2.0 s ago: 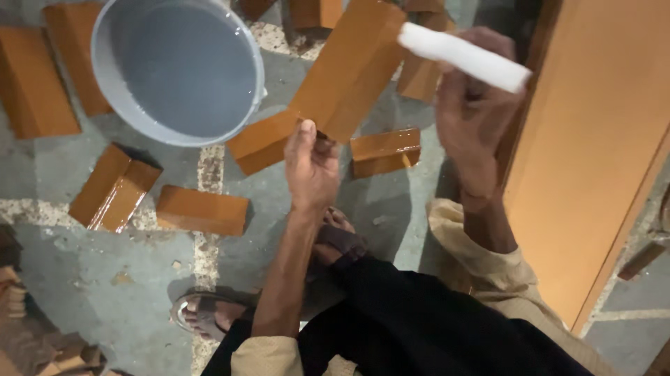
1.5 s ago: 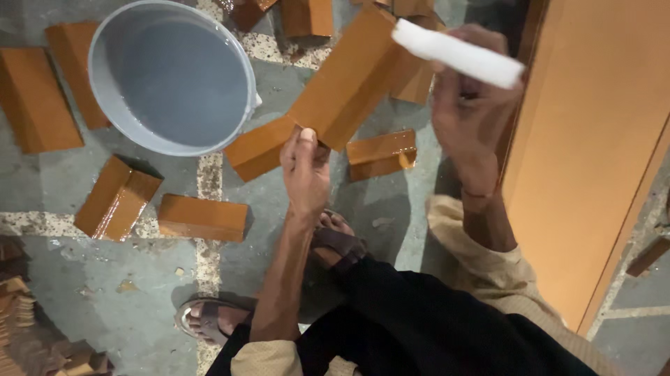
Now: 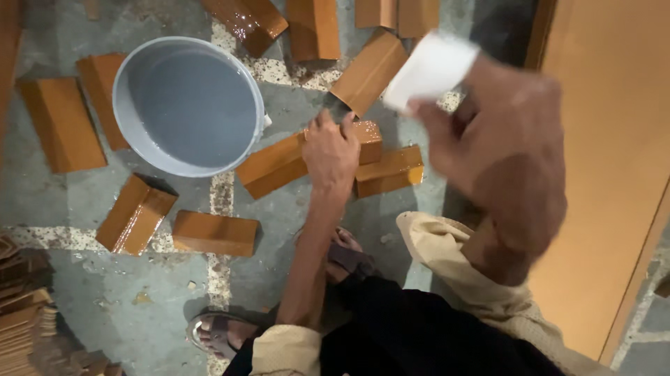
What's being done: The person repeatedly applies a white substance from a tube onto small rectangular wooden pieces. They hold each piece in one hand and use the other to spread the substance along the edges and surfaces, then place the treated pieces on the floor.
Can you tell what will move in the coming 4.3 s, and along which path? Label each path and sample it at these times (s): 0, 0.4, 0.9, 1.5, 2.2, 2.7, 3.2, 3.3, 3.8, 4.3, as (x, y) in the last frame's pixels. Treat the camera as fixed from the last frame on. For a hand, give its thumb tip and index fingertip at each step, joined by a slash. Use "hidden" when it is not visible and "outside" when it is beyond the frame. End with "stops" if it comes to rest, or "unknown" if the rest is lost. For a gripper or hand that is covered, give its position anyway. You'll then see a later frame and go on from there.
white foam applicator stick: (429, 71) (310, 64) (163, 109) (232, 65) (358, 161) (408, 112) (381, 154) (386, 176) (385, 136) (382, 82)
brown angled piece: (354, 143) (328, 154) stops
brown angled piece: (368, 71) (342, 92) (315, 113) (292, 131) (288, 167) (299, 172) (297, 168) (296, 167) (290, 146) (281, 149)
left hand: (350, 116)/(330, 117) (345, 94)/(335, 100) (315, 129)/(308, 124) (315, 129)/(310, 116) (299, 139)/(319, 133) (307, 147)/(326, 138) (302, 147)/(324, 147) (301, 142)/(322, 146) (288, 120)/(311, 112) (276, 121)/(299, 104)
right hand: (411, 95)/(419, 73) (298, 95)/(320, 99) (186, 113)/(163, 93) (245, 43)/(253, 54) (360, 166)/(354, 146) (386, 117)/(391, 94) (377, 153)/(371, 147) (389, 171)/(372, 165) (381, 136)/(361, 125) (388, 98)/(383, 81)

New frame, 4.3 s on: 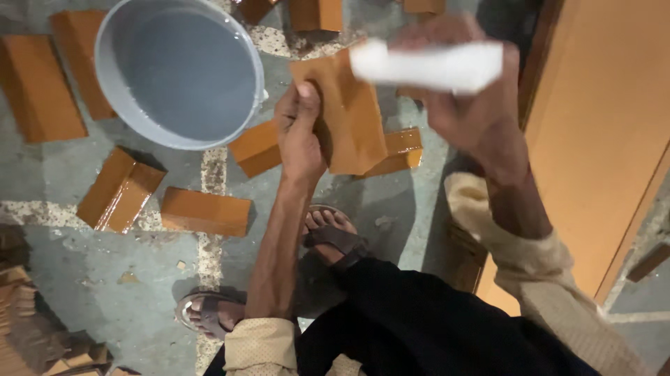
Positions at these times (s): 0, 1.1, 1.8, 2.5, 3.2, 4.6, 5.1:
white foam applicator stick: (427, 65) (417, 102) (434, 137) (420, 156) (371, 103) (465, 64) (453, 73)
brown angled piece: (343, 113) (346, 82) (336, 78) (325, 86) (390, 88) (360, 84) (370, 81)
left hand: (304, 92)/(328, 79) (304, 58)/(329, 54) (288, 63)/(314, 79) (270, 60)/(296, 43) (361, 61)/(336, 45) (330, 89)/(348, 87) (332, 115)/(346, 118)
right hand: (430, 82)/(429, 63) (406, 115)/(407, 83) (429, 141)/(412, 106) (428, 152)/(409, 141) (354, 119)/(355, 82) (466, 76)/(460, 81) (441, 80)/(456, 63)

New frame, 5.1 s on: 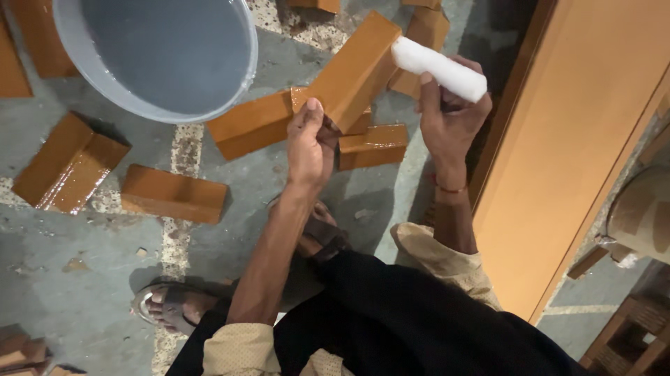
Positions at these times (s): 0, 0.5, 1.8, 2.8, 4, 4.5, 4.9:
white foam applicator stick: (440, 69) (423, 112) (392, 138) (418, 117) (469, 38) (471, 58) (463, 60)
left hand: (312, 105)/(327, 109) (312, 108)/(328, 110) (318, 106)/(332, 121) (297, 98)/(312, 115) (308, 120)/(330, 114) (304, 124)/(319, 133) (309, 126)/(326, 132)
right hand: (427, 76)/(444, 59) (406, 120)/(418, 99) (394, 137)/(389, 121) (405, 122)/(411, 103) (455, 41)/(473, 17) (460, 60)/(460, 49) (472, 59)/(472, 36)

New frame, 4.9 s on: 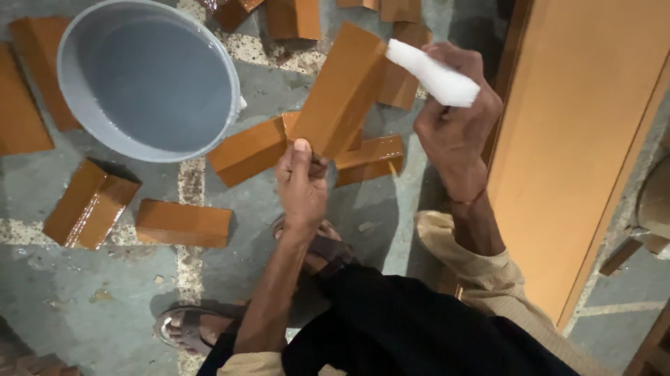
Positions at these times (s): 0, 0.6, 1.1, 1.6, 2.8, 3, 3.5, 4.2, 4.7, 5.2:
white foam applicator stick: (432, 73) (445, 82) (405, 116) (395, 90) (473, 71) (427, 45) (476, 52) (154, 83) (193, 72) (294, 80)
brown angled piece: (340, 91) (341, 90) (336, 87) (330, 90) (335, 60) (320, 69) stops
brown angled piece: (401, 71) (401, 71) (401, 71) (401, 71) (401, 71) (401, 71) (412, 76) (328, 149) (304, 145) (299, 171)
left hand: (298, 146)/(315, 151) (295, 148)/(312, 157) (294, 141)/(310, 149) (292, 143)/(308, 151) (317, 61)/(288, 60) (358, 99)/(362, 102) (400, 123)/(385, 108) (332, 127)/(328, 114) (308, 114)/(319, 129) (287, 125)/(319, 120)
right hand: (442, 71)/(436, 51) (448, 78)/(444, 56) (398, 115)/(393, 101) (392, 98)/(384, 80) (468, 78)/(456, 78) (454, 41)/(441, 44) (487, 57)/(464, 60) (162, 85)/(164, 71) (259, 27)/(267, 43) (313, 91)/(307, 71)

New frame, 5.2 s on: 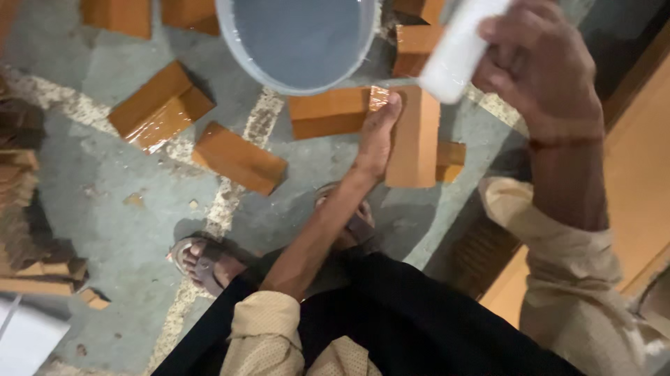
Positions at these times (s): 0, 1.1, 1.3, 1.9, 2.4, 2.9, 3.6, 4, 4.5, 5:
white foam applicator stick: (461, 47) (594, 155) (543, 142) (497, 182) (524, 133) (560, 170) (495, 205) (571, 172) (543, 127) (488, 166)
brown angled piece: (412, 137) (467, 145) (471, 144) (462, 137) (455, 138) (448, 127) (453, 114) (485, 99) (479, 91) (480, 93)
left hand: (392, 96)/(418, 102) (425, 118)/(439, 121) (421, 121)/(435, 125) (414, 112)/(416, 135) (412, 111)/(414, 132) (392, 100)/(412, 113) (380, 88)/(403, 101) (400, 100)/(390, 102) (406, 150)/(413, 137) (411, 159)/(418, 124)
right hand: (473, 64)/(480, 42) (563, 148)/(601, 136) (522, 144)/(542, 128) (483, 185)/(484, 170) (509, 135)/(521, 115) (542, 175)/(514, 161) (486, 217)/(480, 196) (545, 172)/(558, 158) (524, 126)/(548, 118) (471, 168)/(490, 156)

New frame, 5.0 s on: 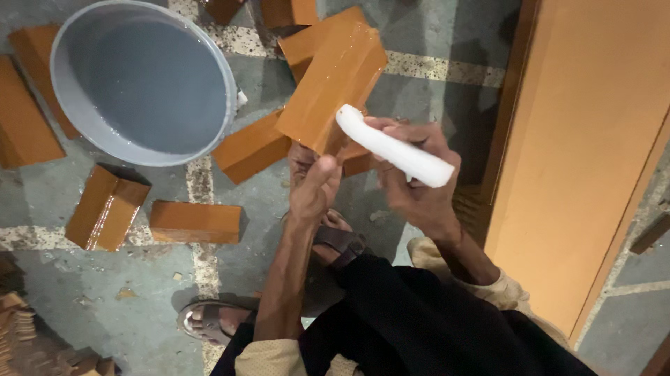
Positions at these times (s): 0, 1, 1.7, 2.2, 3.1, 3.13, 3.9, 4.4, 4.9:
white foam applicator stick: (395, 146) (455, 45) (445, 47) (397, 102) (163, 101) (162, 98) outside (378, 93) (420, 3)
brown angled piece: (333, 89) (346, 73) (351, 85) (359, 82) (314, 90) (313, 90) (314, 62) (325, 61) (323, 64)
left hand: (332, 162)/(327, 123) (321, 146)/(335, 143) (326, 153)/(335, 153) (337, 155)/(343, 160) (318, 98)/(322, 96) (318, 98)/(323, 96) (294, 124)/(298, 123) (299, 124)/(306, 125) (304, 130)/(311, 118)
right hand: (380, 155)/(391, 136) (431, 57)/(452, 43) (429, 46)/(454, 30) (380, 110)/(380, 89) (166, 114)/(154, 99) (168, 101)/(161, 89) (402, 15)/(404, 16) (376, 103)/(366, 94) (403, 20)/outside

